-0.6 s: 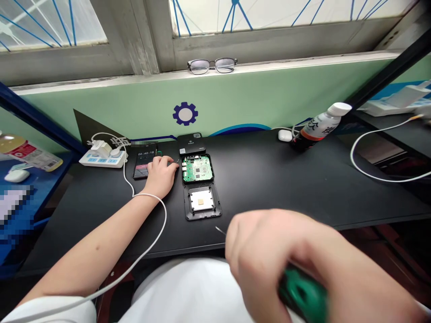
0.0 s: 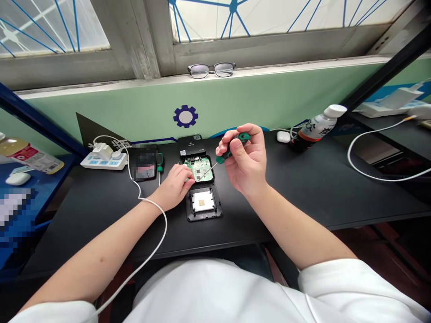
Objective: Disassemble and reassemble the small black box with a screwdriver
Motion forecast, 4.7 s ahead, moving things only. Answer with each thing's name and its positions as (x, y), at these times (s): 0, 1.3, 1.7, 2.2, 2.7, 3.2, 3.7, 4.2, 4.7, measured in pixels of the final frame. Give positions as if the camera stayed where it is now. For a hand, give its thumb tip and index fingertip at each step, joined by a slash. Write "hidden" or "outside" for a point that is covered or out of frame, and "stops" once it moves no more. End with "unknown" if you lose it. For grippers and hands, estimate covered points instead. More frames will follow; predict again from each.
green and black screwdriver: (226, 154) (208, 173) (208, 176) (213, 179) (217, 181) (222, 181) (216, 177) (216, 182) (222, 180)
left hand: (191, 178)/(191, 182) (201, 193)/(204, 195) (209, 197)/(210, 200) (209, 200)/(211, 202) (184, 184)/(186, 182) (188, 189)/(190, 181) (192, 198)/(196, 186) (192, 197)/(196, 186) (197, 208)/(201, 192)
right hand: (231, 141)/(239, 133) (211, 184)/(201, 159) (210, 183)/(201, 166) (209, 186)/(206, 169) (216, 190)/(214, 167) (212, 185)/(228, 175) (223, 170)/(220, 165) (229, 180)/(214, 171) (212, 182)/(229, 174)

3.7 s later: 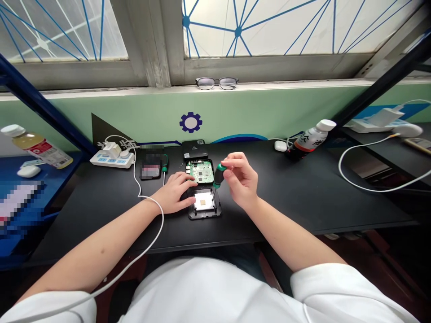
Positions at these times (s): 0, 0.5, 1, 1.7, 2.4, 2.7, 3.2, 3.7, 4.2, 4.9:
green and black screwdriver: (218, 177) (219, 181) (224, 179) (218, 178) (219, 179) (232, 158) (235, 165) (233, 161) stops
black box cover with label and metal plate: (204, 203) (204, 199) (205, 203) (205, 204) (206, 203) (205, 204) (176, 171) (174, 164) (191, 170) (200, 173)
left hand: (194, 198)/(197, 187) (194, 197)/(198, 187) (198, 207)/(202, 193) (201, 212)/(200, 196) (202, 210)/(198, 199) (200, 211)/(198, 202) (176, 170)/(187, 167) (180, 162)/(169, 150) (195, 180)/(184, 155) (190, 188)/(189, 183)
right hand: (225, 171)/(222, 166) (230, 179)/(217, 171) (214, 181)/(230, 175) (213, 181)/(218, 171) (217, 180)/(217, 175) (228, 152)/(231, 142) (228, 153)/(229, 150) (194, 163)/(189, 156) (196, 186)/(191, 157) (206, 186)/(197, 165)

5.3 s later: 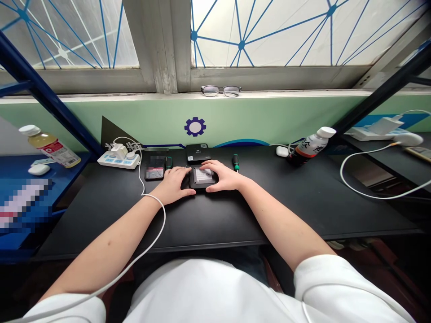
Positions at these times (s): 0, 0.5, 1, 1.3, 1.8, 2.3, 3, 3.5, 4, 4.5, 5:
black box cover with label and metal plate: (203, 176) (202, 177) (201, 178) (200, 178) (201, 177) (200, 181) (200, 181) stops
black box body with green circuit board: (203, 183) (202, 184) (201, 185) (200, 185) (201, 184) (200, 188) (200, 188) stops
left hand: (193, 191)/(192, 171) (193, 190)/(192, 174) (193, 190)/(190, 175) (191, 186)/(191, 175) (192, 186)/(192, 175) (180, 172)/(181, 167) (182, 173)/(184, 176) (186, 170)/(189, 175) (185, 171)/(190, 173) (178, 173)/(187, 170) (180, 173)/(187, 174)
right hand: (207, 191)/(199, 170) (206, 194)/(198, 170) (206, 196)/(197, 167) (203, 190)/(196, 167) (202, 190)/(195, 167) (202, 195)/(194, 170) (199, 194)/(192, 169) (197, 197)/(189, 171) stops

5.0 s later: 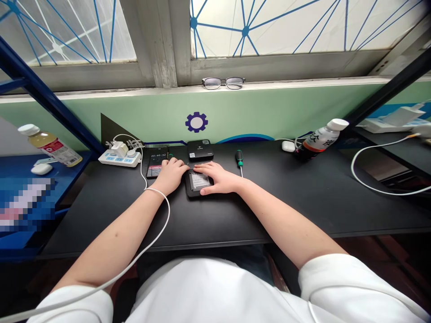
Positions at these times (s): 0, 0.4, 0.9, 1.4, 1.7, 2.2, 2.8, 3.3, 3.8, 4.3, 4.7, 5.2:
left hand: (181, 171)/(189, 171) (182, 170)/(186, 172) (182, 171)/(188, 172) (185, 169)/(188, 173) (193, 182)/(195, 187) (195, 187)/(197, 192) (196, 198)/(200, 175) (198, 198)/(201, 174) (197, 198)/(200, 174) (197, 198)/(200, 173) (197, 198)/(200, 172) (197, 197)/(195, 166)
right hand: (199, 194)/(191, 169) (201, 184)/(195, 164) (210, 188)/(207, 172) (209, 187)/(206, 172) (207, 187)/(205, 171) (207, 187)/(205, 171) (200, 165)/(197, 162) (187, 163)/(186, 164) (191, 158)/(184, 154) (209, 169)/(209, 162) (212, 172)/(211, 168) (234, 155)/(241, 149)

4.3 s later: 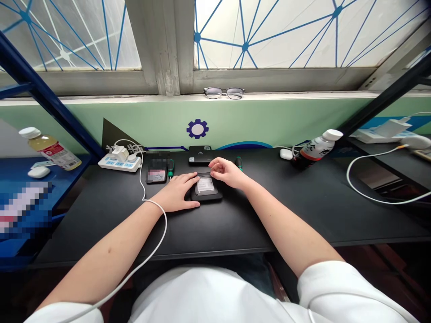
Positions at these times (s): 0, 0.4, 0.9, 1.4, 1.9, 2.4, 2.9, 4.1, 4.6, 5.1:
green and black screwdriver: (240, 164) (240, 164) (239, 169) (225, 153) (201, 153) (200, 156) (199, 159) (207, 152) (203, 149) (202, 150)
black box cover with label and metal plate: (205, 186) (206, 185) (206, 185) (209, 188) (210, 187) (209, 187) (210, 186) (212, 177) stops
black box body with green circuit board: (206, 194) (206, 193) (206, 193) (210, 196) (211, 195) (210, 195) (210, 194) (213, 186) stops
left hand: (197, 204)/(201, 179) (197, 204)/(201, 178) (197, 204)/(196, 172) (200, 206)/(198, 177) (199, 205)/(198, 177) (199, 206)/(199, 177) (199, 206)/(199, 178) (204, 194)/(201, 169) stops
right hand: (210, 176)/(210, 168) (213, 179)/(212, 174) (234, 162)/(241, 156) (225, 148)/(229, 132) (198, 155)/(195, 140) (198, 160)/(193, 145) (205, 154)/(195, 148) (200, 148)/(206, 146) (207, 144)/(202, 141) (197, 153)/(199, 145)

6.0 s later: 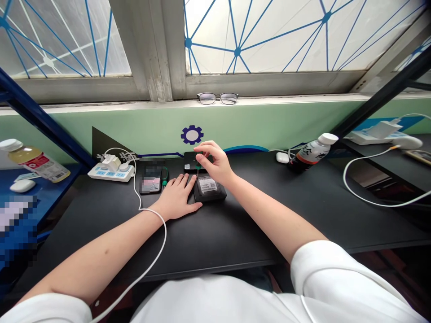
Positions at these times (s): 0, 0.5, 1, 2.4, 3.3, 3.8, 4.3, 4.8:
green and black screwdriver: (199, 161) (199, 159) (198, 166) (194, 175) (193, 172) stops
right hand: (197, 155)/(194, 152) (193, 159)/(192, 149) (194, 167)/(192, 155) (199, 170)/(190, 166) (199, 165)/(187, 161) (192, 170)/(193, 164) (193, 169)/(193, 163) (195, 167)/(189, 162)

